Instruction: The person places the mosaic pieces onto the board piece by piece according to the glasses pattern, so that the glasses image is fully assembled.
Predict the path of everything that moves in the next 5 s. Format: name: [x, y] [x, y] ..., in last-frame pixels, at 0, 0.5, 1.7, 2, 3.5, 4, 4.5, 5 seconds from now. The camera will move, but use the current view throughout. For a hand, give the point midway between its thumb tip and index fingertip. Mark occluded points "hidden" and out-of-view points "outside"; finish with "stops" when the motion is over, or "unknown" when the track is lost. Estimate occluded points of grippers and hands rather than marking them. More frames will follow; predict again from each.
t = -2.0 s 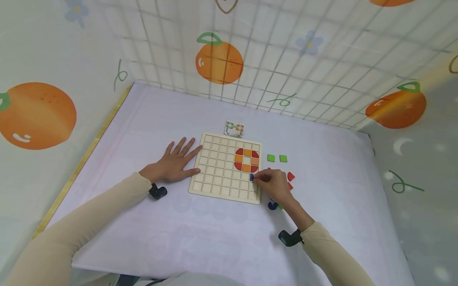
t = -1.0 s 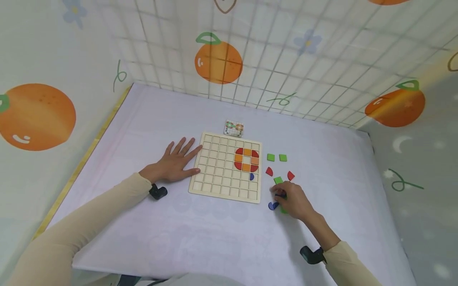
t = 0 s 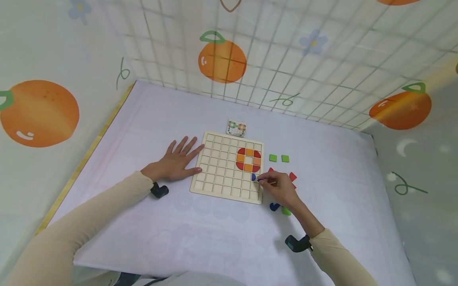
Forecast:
blue semicircle tile: [273, 207] hidden [274, 204] [275, 205] [255, 188] [257, 181] [247, 191] [244, 194]
right hand: [257, 180] [252, 184] [267, 206] [266, 206] [252, 189] [254, 180] [247, 190] [243, 195]

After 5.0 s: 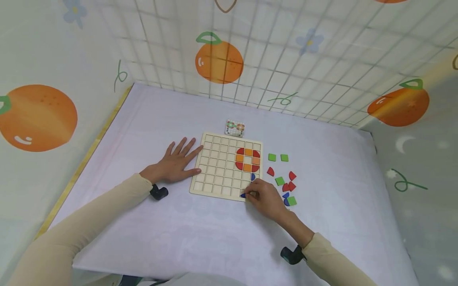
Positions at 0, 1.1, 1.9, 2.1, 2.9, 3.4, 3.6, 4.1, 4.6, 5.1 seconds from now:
green square tile: [272, 157] [272, 157] [272, 157] [272, 157] [272, 157] [271, 157] [272, 158] [234, 155] [230, 157] [230, 157]
right hand: [242, 195] [243, 196] [249, 188] [259, 185] [273, 171] [270, 162] [271, 159] [233, 157] [230, 159] [248, 159]

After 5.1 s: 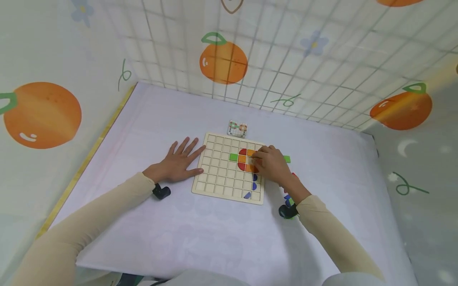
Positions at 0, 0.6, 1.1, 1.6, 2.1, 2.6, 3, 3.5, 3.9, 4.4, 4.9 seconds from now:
green square tile: [287, 159] [287, 159] [282, 156] [236, 152] [224, 156] stops
red quarter-circle tile: [294, 177] [294, 177] [294, 177] [294, 177] [294, 177] [294, 177] [294, 176] [295, 175] [295, 174] [291, 169] [254, 146]
right hand: [250, 160] [284, 167] [278, 159] [235, 154] [225, 158] [224, 158] [246, 162] [293, 173] [291, 176] [286, 169] [251, 147]

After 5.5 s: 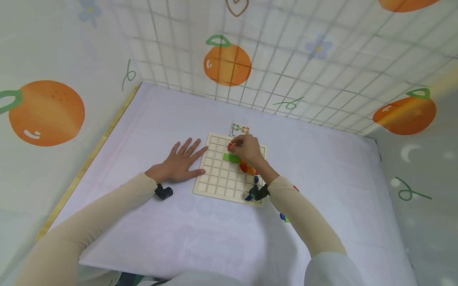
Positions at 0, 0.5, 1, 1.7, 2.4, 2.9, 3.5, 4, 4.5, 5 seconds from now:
green square tile: hidden hidden hidden [286, 181] [246, 151] [221, 148] stops
red quarter-circle tile: [274, 175] [274, 175] [274, 175] [274, 175] [274, 175] [274, 175] [274, 175] [274, 175] [272, 169] [271, 158]
right hand: [229, 145] [227, 148] [254, 159] [279, 182] [241, 152] [216, 150] [228, 149] [266, 168] [268, 168] [265, 158]

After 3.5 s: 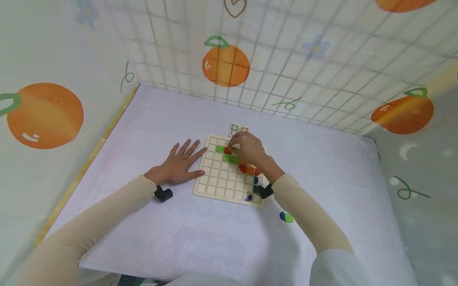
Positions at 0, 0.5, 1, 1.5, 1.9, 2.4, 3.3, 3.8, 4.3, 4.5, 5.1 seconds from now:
red quarter-circle tile: [273, 175] [273, 175] [271, 169] [270, 158] [232, 143] [213, 146] [212, 147] [209, 153] [210, 154] [213, 144] [212, 148]
right hand: [228, 150] [265, 168] [268, 168] [265, 158] [230, 143] [210, 145] [212, 147] [208, 153] [207, 153] [208, 148] [209, 148]

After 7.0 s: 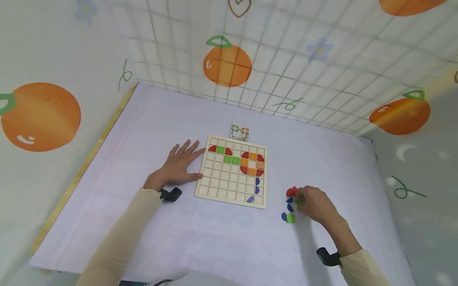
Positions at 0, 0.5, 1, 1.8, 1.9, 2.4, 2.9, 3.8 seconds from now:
green square tile: [300, 200] [300, 181] [215, 154] [210, 157] stops
right hand: [294, 203] [293, 184] [211, 155] [207, 157] [207, 157] [206, 156] [223, 161] [292, 190]

